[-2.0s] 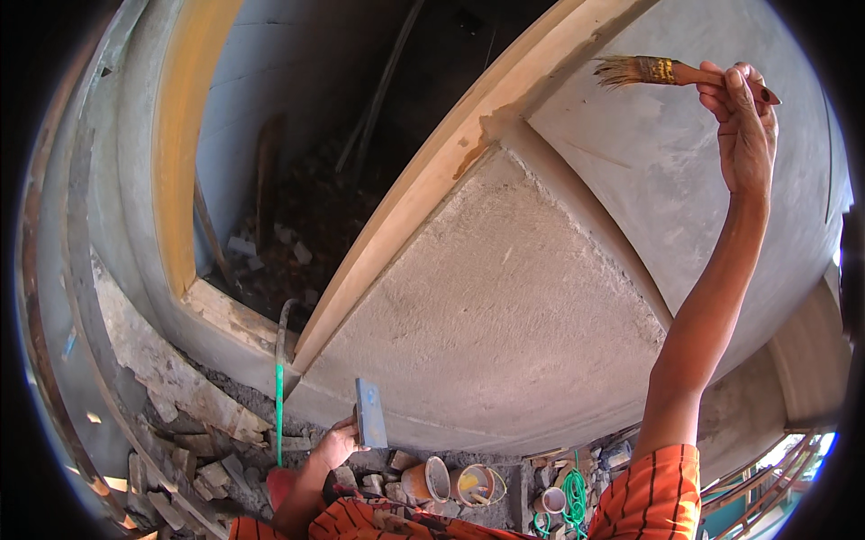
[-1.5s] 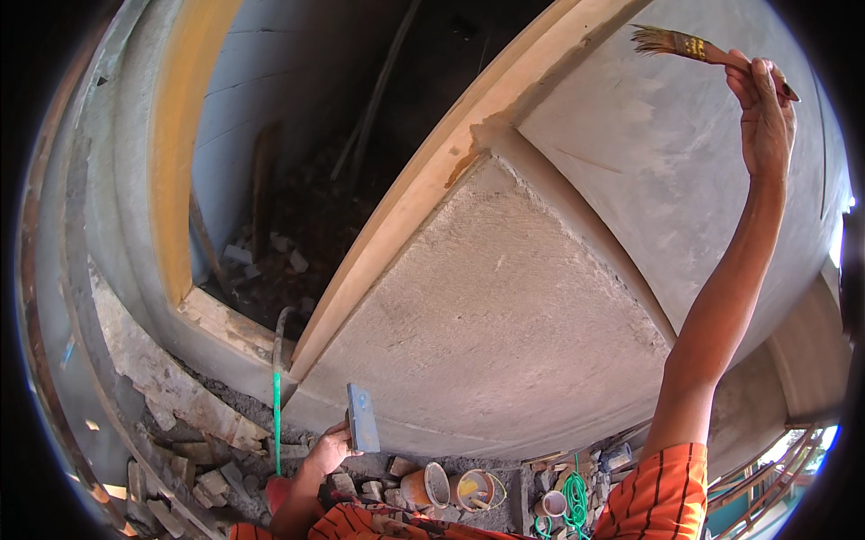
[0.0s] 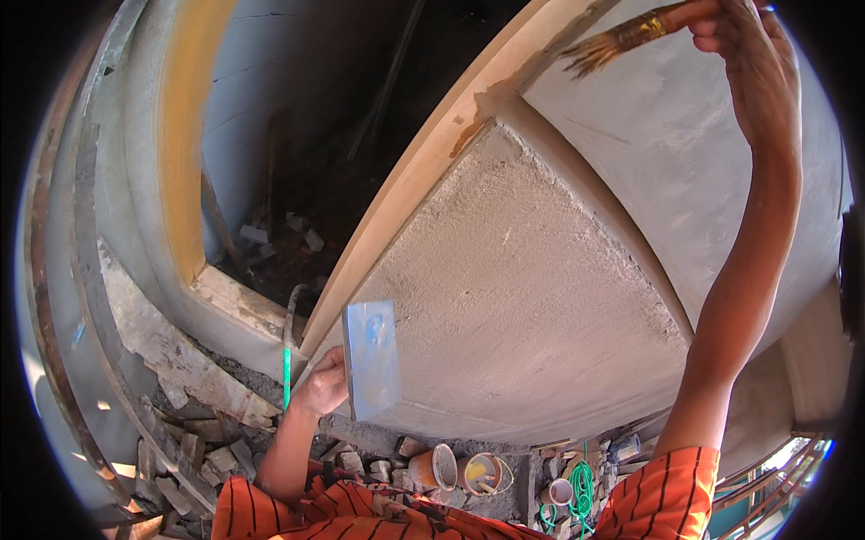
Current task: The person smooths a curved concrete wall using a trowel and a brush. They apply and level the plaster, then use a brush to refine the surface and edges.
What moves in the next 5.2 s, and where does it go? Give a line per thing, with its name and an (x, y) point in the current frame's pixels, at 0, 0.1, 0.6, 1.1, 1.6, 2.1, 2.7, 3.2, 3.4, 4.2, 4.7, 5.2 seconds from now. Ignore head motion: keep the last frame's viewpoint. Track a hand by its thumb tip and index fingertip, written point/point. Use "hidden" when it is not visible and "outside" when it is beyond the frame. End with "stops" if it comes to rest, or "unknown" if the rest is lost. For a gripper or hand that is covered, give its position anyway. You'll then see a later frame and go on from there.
red-handled paintbrush: (660, 23) (656, 141) (513, 262) (634, 238) (599, 303) (591, 314) (588, 329) (588, 340) (592, 345) (581, 335) (580, 342) (614, 338)
large blue rectangular float: (372, 359) (384, 328) (430, 310) (452, 187) (494, 65) (516, 67) (522, 54) (538, 27) (560, 12) (509, 70) (547, 28) (487, 55)
left hand: (351, 366)/(375, 353) (357, 335)/(385, 318) (402, 331)/(426, 288) (422, 212)/(447, 163) (491, 50)/(495, 33) (535, 51)/(534, 43) (542, 38)/(539, 33) outside outside (505, 58)/(506, 46) (548, 23)/(541, 13) unknown

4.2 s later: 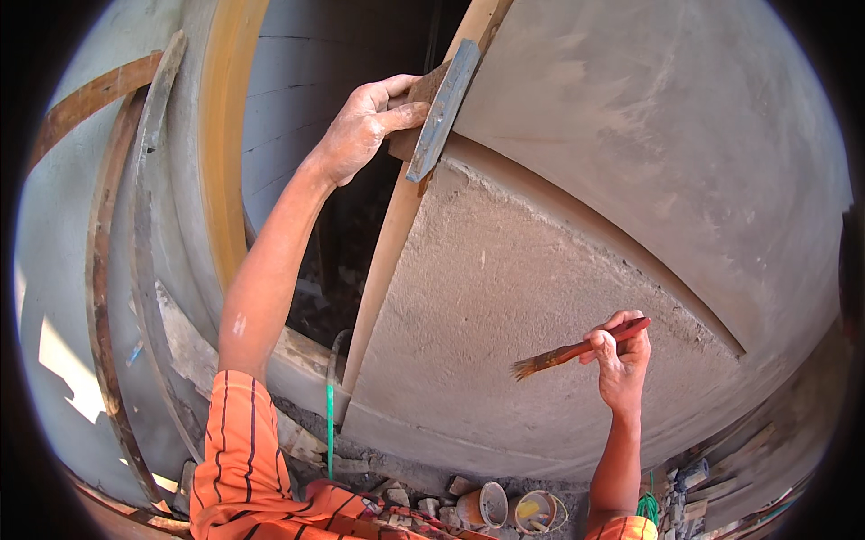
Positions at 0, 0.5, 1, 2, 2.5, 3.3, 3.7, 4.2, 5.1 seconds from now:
red-handled paintbrush: (577, 350) (584, 359) (620, 351) outside (573, 21) (707, 103) (750, 163) (761, 295) (558, 483)
large blue rectangular float: (441, 111) (467, 62) (413, 105) (308, 218) (353, 188) (446, 103) (481, 30) (518, 247) (519, 454)
left hand: (426, 103)/(439, 90) (458, 59)/(463, 49) unknown
right hand: (599, 332)/(610, 326) (601, 342)/(613, 338) (641, 335)/(652, 330) outside (606, 12)/(616, 8) (743, 108)/(747, 107) (783, 175)/(784, 167) (792, 321)/(797, 298) (554, 495)/(562, 496)

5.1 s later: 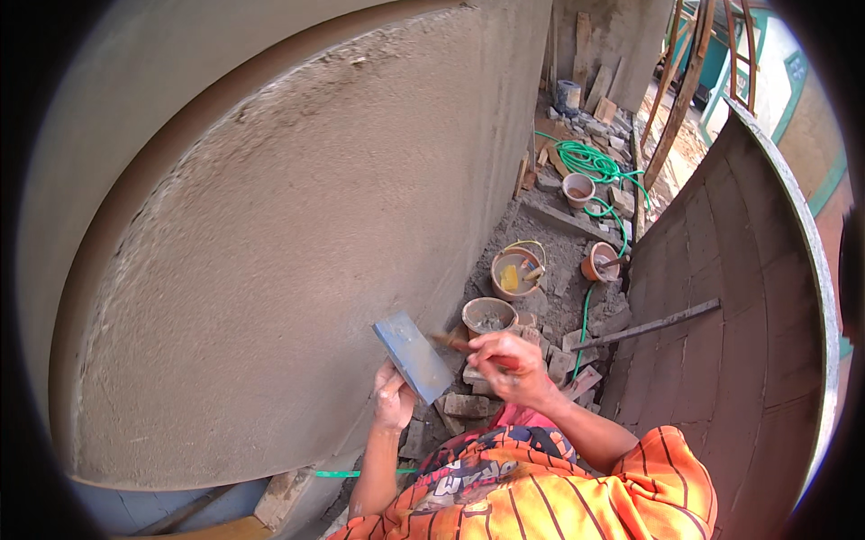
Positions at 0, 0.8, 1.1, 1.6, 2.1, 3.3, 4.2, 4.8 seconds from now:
red-handled paintbrush: (466, 348) (609, 238) (639, 260) hidden hidden (595, 256) (628, 264) (590, 259)
large blue rectangular float: (412, 358) (441, 193) (435, 208) (478, 169) (510, 176) (582, 277) (617, 286) (571, 270)
pointed steel trowel with wooden handle: (532, 274) (532, 274) (532, 274) (532, 274) (532, 274) (532, 274) (530, 253) (524, 204)
left hand: (399, 368)/(406, 349) (445, 205)/(432, 181) (435, 216)/(423, 198) (481, 179)/(467, 169) (514, 179)/(505, 178) (587, 275)/(582, 275) (623, 285)/(619, 289) (575, 271)/(574, 273)
right hand: (481, 357)/(486, 354) (617, 234)/(619, 235) (644, 253)/(647, 255) (693, 317)/(699, 321) (613, 174)/(616, 179) (549, 214)/(545, 217) (530, 252)/(534, 253) (544, 192)/(532, 196)

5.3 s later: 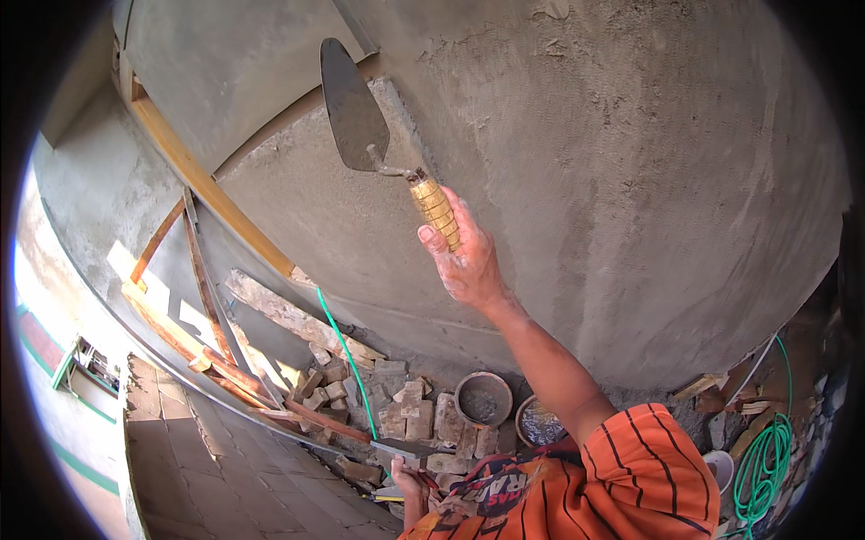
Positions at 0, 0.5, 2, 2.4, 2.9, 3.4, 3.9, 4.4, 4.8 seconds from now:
red-handled paintbrush: (427, 479) (422, 476) (426, 477) (425, 478) (423, 479) (434, 490) (482, 494) (520, 506) (507, 522)
large blue rectangular float: (404, 451) (398, 449) (402, 448) (403, 448) (403, 450) (408, 458) (477, 464) (511, 486) (498, 504)
pointed steel trowel with wooden handle: (378, 151) (371, 120) (373, 97) (372, 74) (364, 100) (354, 247) (566, 425) (555, 410) (555, 401)
left hand: (396, 457)/(402, 453) (391, 457)/(397, 455) (396, 455)/(403, 456) (398, 454)/(405, 455) (395, 456)/(402, 451) (403, 457)/(410, 454) (475, 469)/(476, 473) (511, 487)/(518, 486) (491, 506)/(498, 505)
right hand: (425, 230)/(442, 192) (409, 186)/(427, 158) (409, 161)/(430, 133) (412, 131)/(435, 103) (406, 161)/(426, 130) (434, 286)/(434, 246) (585, 439)/(590, 432) (566, 423)/(571, 413) (564, 440)/(566, 427)

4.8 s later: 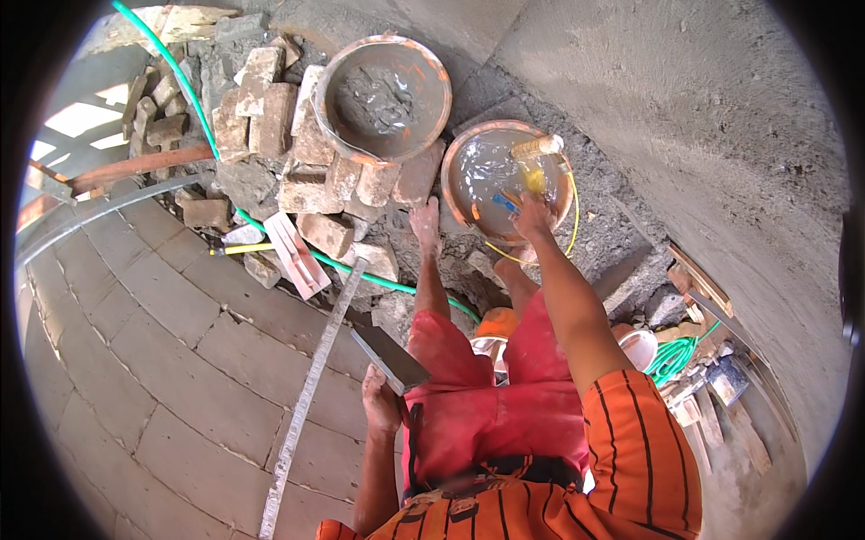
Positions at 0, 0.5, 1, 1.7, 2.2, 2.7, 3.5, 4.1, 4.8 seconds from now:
red-handled paintbrush: (403, 409) (387, 418) (368, 427) (249, 419) (279, 399) (263, 386) (271, 391) (272, 384) (273, 365)
large blue rectangular float: (389, 358) (376, 355) (354, 370) (159, 349) (178, 311) (175, 300) (179, 303) (175, 299) (183, 280)
small blue edging tool with wooden grip: (507, 201) (522, 190) (536, 221) hidden hidden hidden hidden hidden hidden
left hand: (376, 370)/(387, 353) (365, 377)/(376, 353) (341, 384)/(344, 385) (168, 368)/(176, 351) (202, 346)/(215, 317) (191, 330)/(203, 310) (196, 334)/(208, 318) (193, 325)/(206, 302) (203, 301)/(214, 291)
right hand: (513, 213)/(524, 191) (526, 196)/(536, 189) (524, 236)/(538, 228) unknown

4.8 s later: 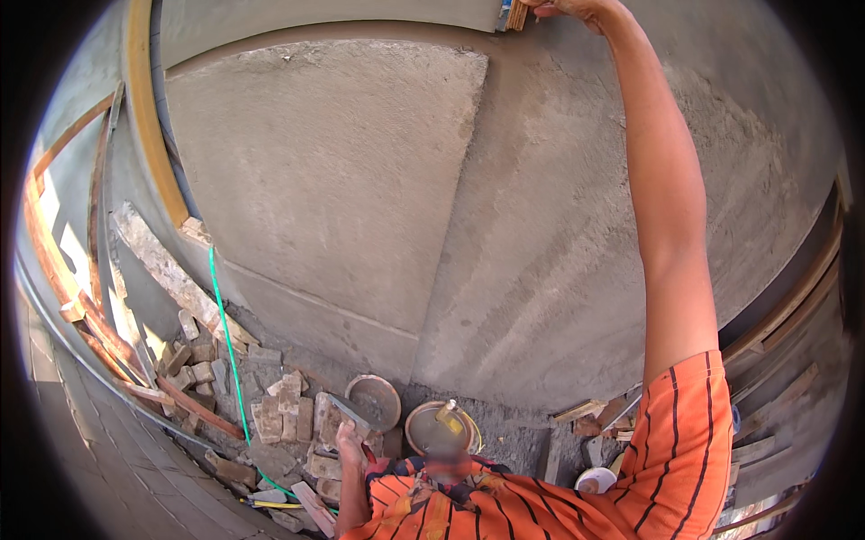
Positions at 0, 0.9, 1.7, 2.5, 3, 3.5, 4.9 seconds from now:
red-handled paintbrush: (369, 454) (367, 450) (366, 444) (365, 448) (348, 457) (338, 489) hidden
large blue rectangular float: (342, 417) (342, 416) (339, 412) (338, 414) (334, 415) (320, 449) (321, 442)
small blue edging tool with wooden grip: (512, 15) (510, 8) outside (501, 44) (473, 82) (453, 46) (458, 37)
left hand: (351, 422)/(352, 424) (347, 419)/(350, 415) (344, 414)/(348, 411) (347, 419)/(349, 414) (331, 426)/(335, 425) (315, 456)/(318, 461) (317, 453)/(323, 451)
right hand: outside outside outside outside (484, 86)/(495, 70) (436, 52)/(465, 63) (439, 43)/(464, 55)

